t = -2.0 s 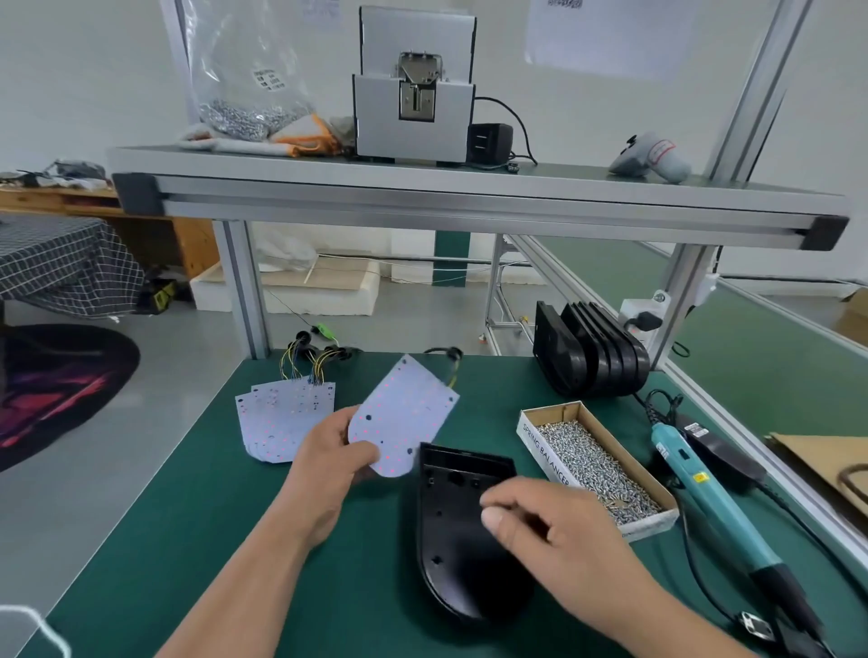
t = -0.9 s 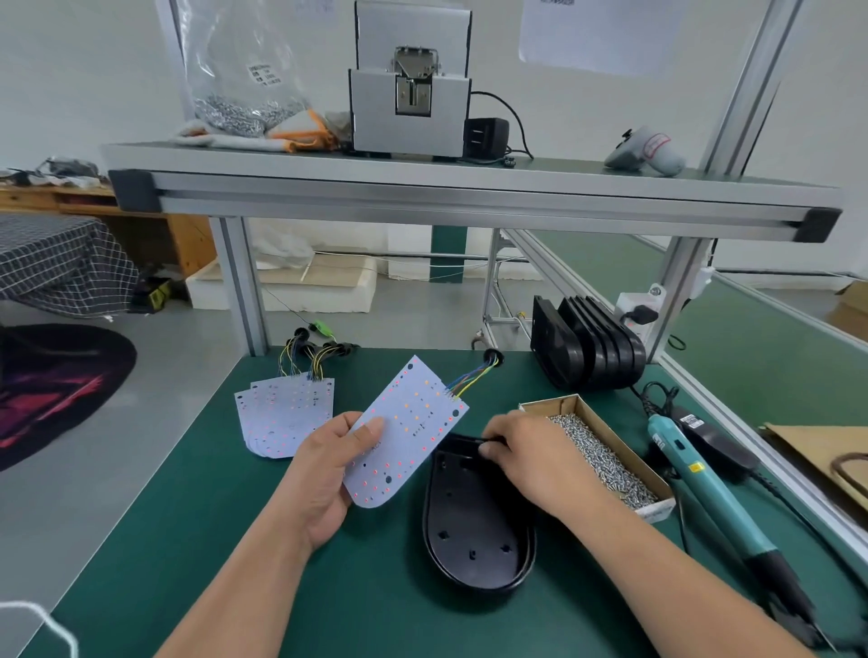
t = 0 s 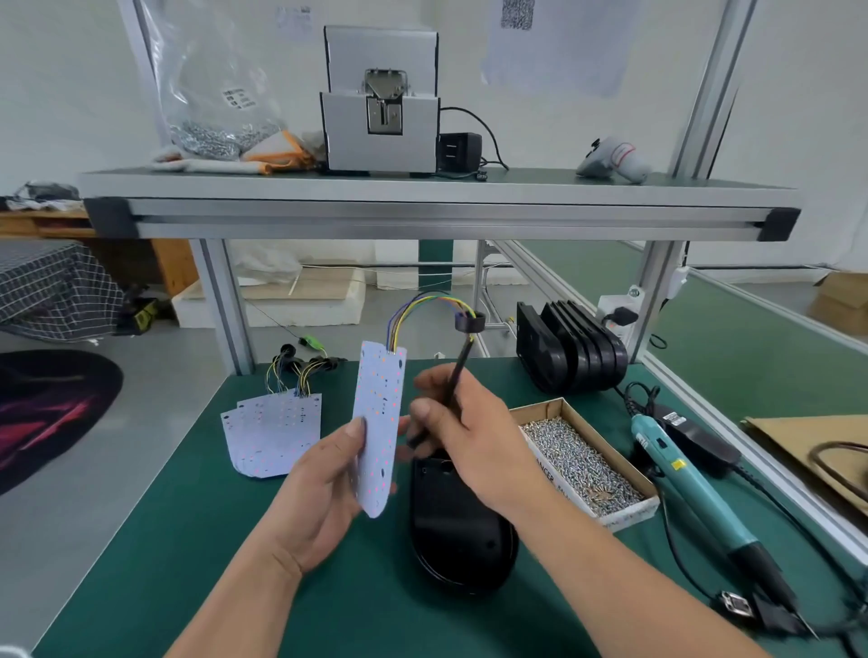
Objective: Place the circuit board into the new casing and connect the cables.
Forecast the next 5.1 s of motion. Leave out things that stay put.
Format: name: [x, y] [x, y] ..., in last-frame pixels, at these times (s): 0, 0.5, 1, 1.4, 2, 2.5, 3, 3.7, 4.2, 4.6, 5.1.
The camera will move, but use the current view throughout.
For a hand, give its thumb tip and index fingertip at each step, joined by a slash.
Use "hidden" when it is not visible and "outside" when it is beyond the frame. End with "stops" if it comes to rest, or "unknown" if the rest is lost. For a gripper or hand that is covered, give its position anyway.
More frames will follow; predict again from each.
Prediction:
white LED circuit board with cable: [378, 426] [396, 428] [357, 423] [356, 423] [364, 426] [379, 426] [394, 427] [413, 437] [410, 430] [428, 442] [419, 435]
black plastic casing: [462, 526] [462, 526] [462, 526] [462, 526] [462, 526] [462, 526] [462, 526] [473, 523] [479, 510] [474, 528] [454, 522]
left hand: [359, 414]/[398, 410] [376, 424]/[391, 435] [352, 430]/[352, 443] [347, 433]/[353, 444] [355, 431]/[372, 440] [367, 431]/[387, 444] [381, 433]/[409, 437] [394, 439]/[413, 438] [392, 436]/[419, 433] [410, 442]/[432, 439] [404, 432]/[419, 450]
right hand: [417, 402]/[416, 391] [405, 426]/[397, 417] [449, 402]/[423, 389] [446, 379]/[437, 382] [466, 352]/[457, 343] [505, 362]/[502, 365] [471, 448]/[469, 449] [468, 454]/[462, 451] [459, 455]/[459, 455] [453, 460]/[466, 443] [487, 416]/[460, 445]

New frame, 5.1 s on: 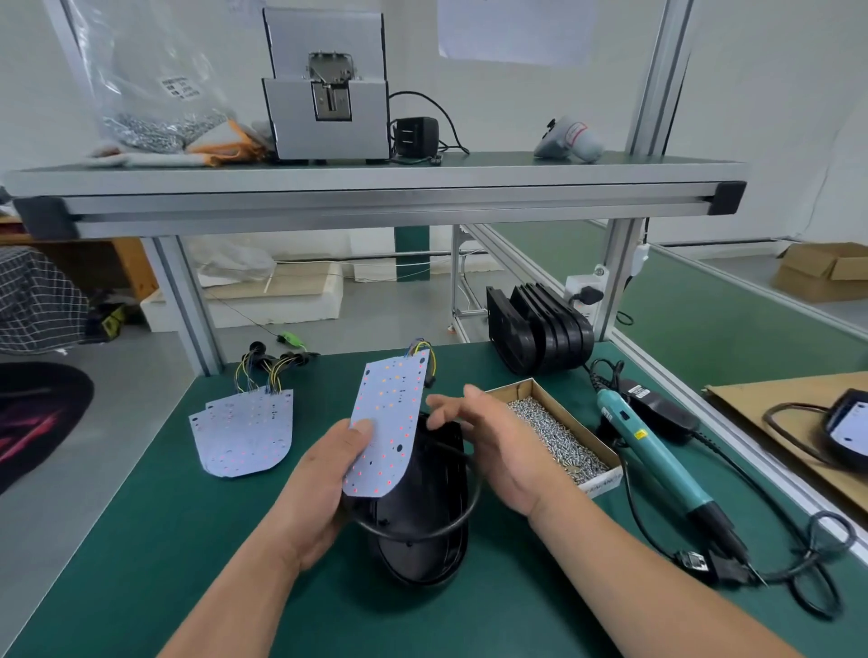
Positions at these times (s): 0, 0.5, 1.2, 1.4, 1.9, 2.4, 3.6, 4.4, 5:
white LED circuit board with cable: [387, 423] [399, 428] [429, 414] [427, 414] [480, 385] [460, 400] [461, 419] [471, 417] [464, 432]
black plastic casing: [423, 505] [439, 512] [432, 512] [435, 510] [460, 478] [449, 500] [449, 506] [436, 489] [414, 484]
left hand: [371, 421]/[388, 438] [380, 428]/[395, 422] [377, 445]/[391, 440] [367, 425]/[413, 436] [358, 433]/[357, 451] [372, 420]/[344, 441] [372, 437]/[361, 411] [396, 467]/[416, 442] [379, 439]/[395, 435]
right hand: [452, 400]/[428, 430] [435, 423]/[406, 413] [452, 410]/[428, 403] [448, 408]/[425, 401] [497, 381]/[471, 377] [476, 393]/[452, 392] [475, 396]/[451, 397] [485, 400]/[461, 400] [477, 413]/[451, 410]

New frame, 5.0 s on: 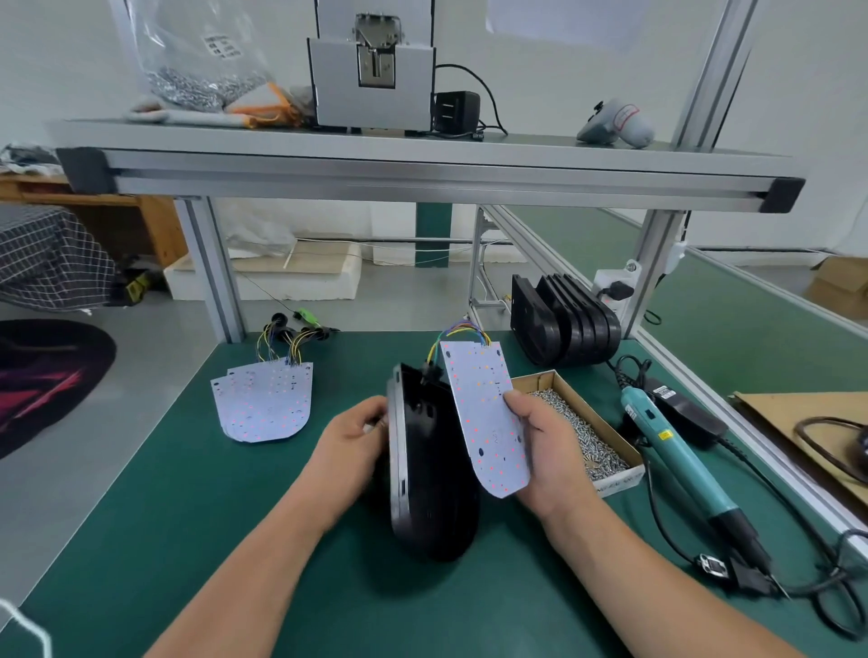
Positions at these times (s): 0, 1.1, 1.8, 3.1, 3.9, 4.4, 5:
white LED circuit board with cable: [486, 417] [475, 497] [469, 495] [473, 491] [479, 499] [462, 476] [457, 450]
black plastic casing: [433, 464] [400, 435] [398, 436] [399, 445] [402, 453] [404, 453] [410, 446]
left hand: [400, 416]/[415, 415] [367, 399]/[377, 400] [371, 402]/[383, 386] [370, 401]/[385, 384] [383, 414]/[394, 394] [387, 412]/[398, 388] [403, 428]/[419, 399]
right hand: [500, 398]/[474, 394] [401, 389]/[394, 354] [392, 392]/[382, 379] [395, 390]/[390, 379] [392, 387]/[392, 389] [425, 378]/[413, 371] [458, 396]/[468, 407]

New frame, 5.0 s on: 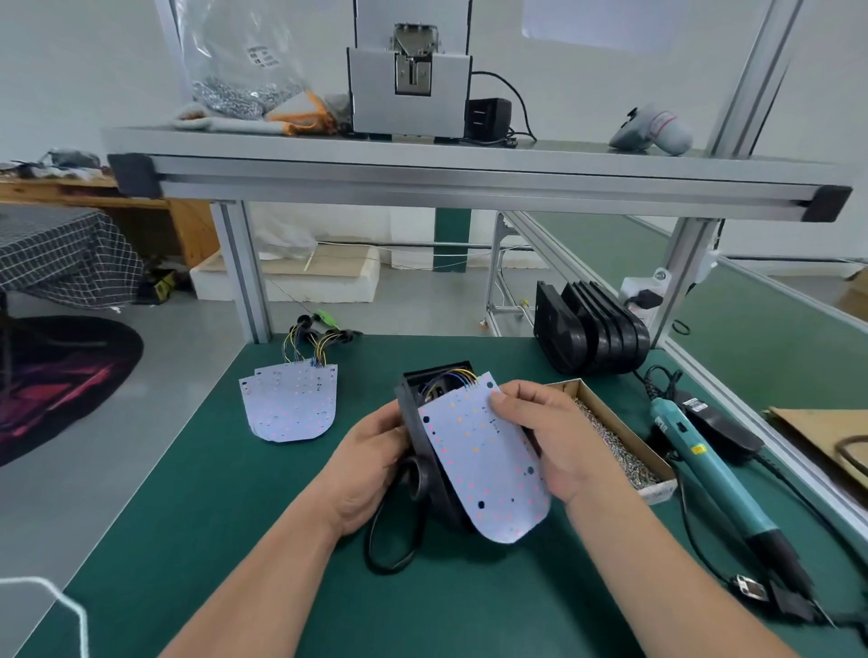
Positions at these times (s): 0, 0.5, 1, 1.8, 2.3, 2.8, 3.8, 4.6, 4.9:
white LED circuit board with cable: [484, 457] [494, 460] [491, 447] [470, 439] [468, 447] [461, 440] [474, 454] [494, 474] [492, 465]
black plastic casing: [437, 452] [455, 452] [464, 438] [464, 429] [464, 439] [459, 438] [474, 454] [498, 476] [500, 466]
left hand: [429, 434]/[445, 405] [430, 441]/[452, 422] [412, 395]/[454, 401] [442, 423]/[457, 419] [439, 424]/[455, 430] [456, 447]/[466, 423] [445, 422]/[458, 426] [340, 409]/[339, 379] [377, 445]/[391, 415]
right hand: [486, 403]/[496, 414] [497, 401]/[503, 412] [494, 391]/[503, 406] [477, 404]/[477, 381] [471, 408]/[484, 366] [461, 445]/[467, 397] [483, 421]/[480, 418] [502, 444]/[491, 436] [498, 435]/[491, 419]

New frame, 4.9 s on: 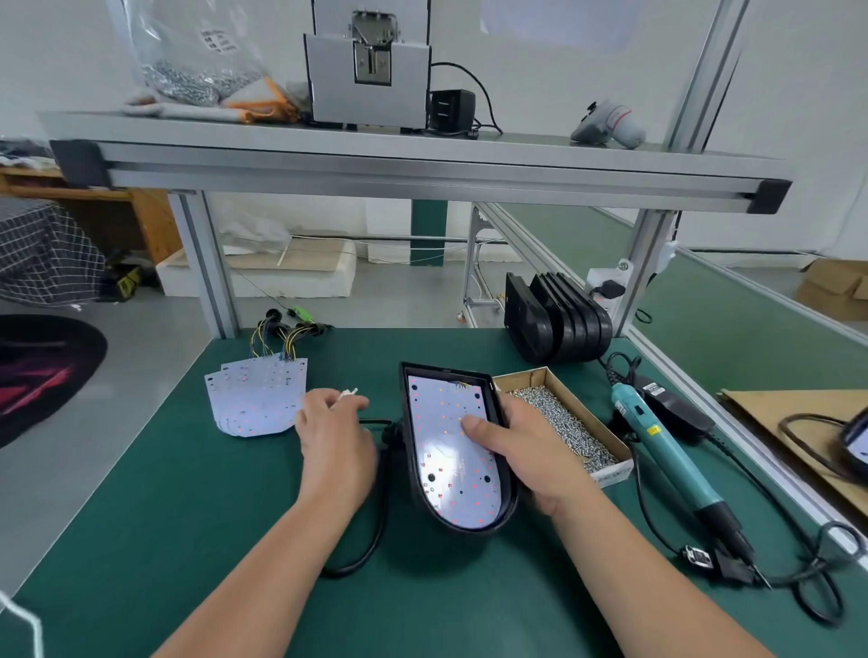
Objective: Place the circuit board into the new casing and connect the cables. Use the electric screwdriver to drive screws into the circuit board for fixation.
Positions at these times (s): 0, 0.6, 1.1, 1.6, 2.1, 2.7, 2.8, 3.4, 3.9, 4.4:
white LED circuit board with cable: [453, 449] [473, 490] [503, 488] stops
black plastic casing: [457, 449] [473, 489] [482, 492] [507, 489] stops
teal electric screwdriver: [674, 463] [674, 463] [666, 454] [678, 463] [689, 444] [694, 438] [693, 437] [696, 436] [702, 435] [688, 434]
left hand: [346, 437]/[361, 406] [432, 453]/[435, 412] [436, 435]/[431, 397] [420, 416]/[411, 387] [355, 401]/[325, 382] [362, 390]/[354, 371] [392, 383]/[397, 369] [561, 443]/[566, 455] [574, 428]/[579, 443] [523, 409]/[533, 404]
right hand: [465, 422]/[458, 407] [474, 453]/[478, 426] [609, 407]/[615, 390] [646, 455]/[670, 461] [665, 419]/[656, 435] [680, 401]/[657, 406] [680, 398]/[660, 405] [680, 395]/[667, 401] [684, 396]/[678, 404] [680, 389]/[661, 400]

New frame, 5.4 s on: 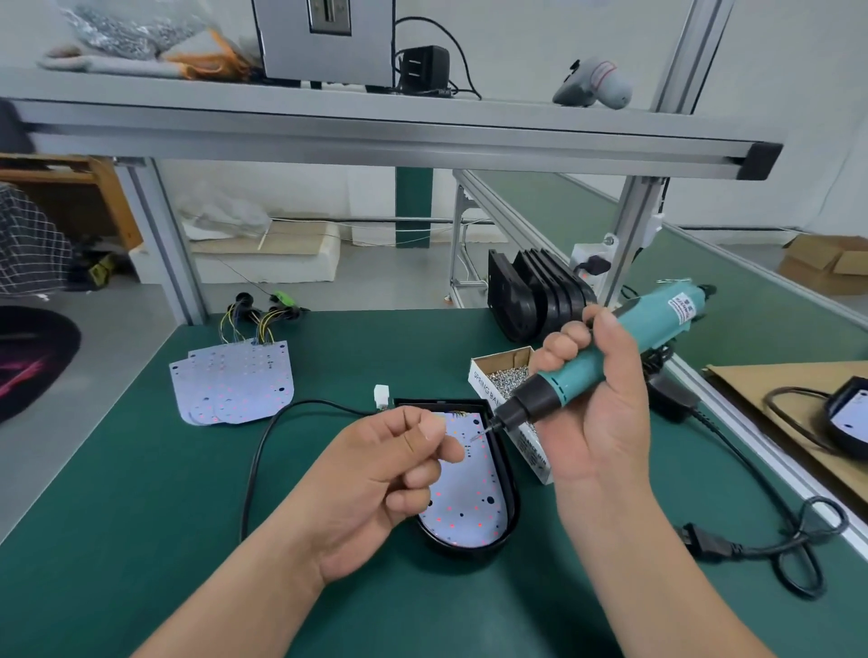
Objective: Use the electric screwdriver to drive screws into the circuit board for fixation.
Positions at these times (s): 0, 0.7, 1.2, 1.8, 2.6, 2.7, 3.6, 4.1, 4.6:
teal electric screwdriver: [599, 355] [600, 360] [601, 361] [599, 358] [594, 371] [594, 372] [583, 378] [553, 386] [540, 383]
small silver screw: [446, 434] [467, 451] [471, 454] [469, 465] [469, 459] [469, 460] [469, 475] [472, 502] [462, 513]
left hand: [444, 428]/[438, 447] [463, 449]/[462, 487] [467, 451]/[465, 489] [456, 472]/[465, 483] [456, 462]/[463, 475] [456, 460]/[460, 484] [406, 421]/[396, 430] [425, 467]/[405, 449] [423, 469]/[405, 449]
right hand: [585, 313]/[583, 315] [573, 319]/[575, 324] [574, 324]/[576, 326] [563, 330]/[564, 320] [565, 336]/[574, 339] [564, 336]/[573, 340] [550, 346]/[559, 345] [517, 368]/[524, 359] [500, 376]/[504, 362]

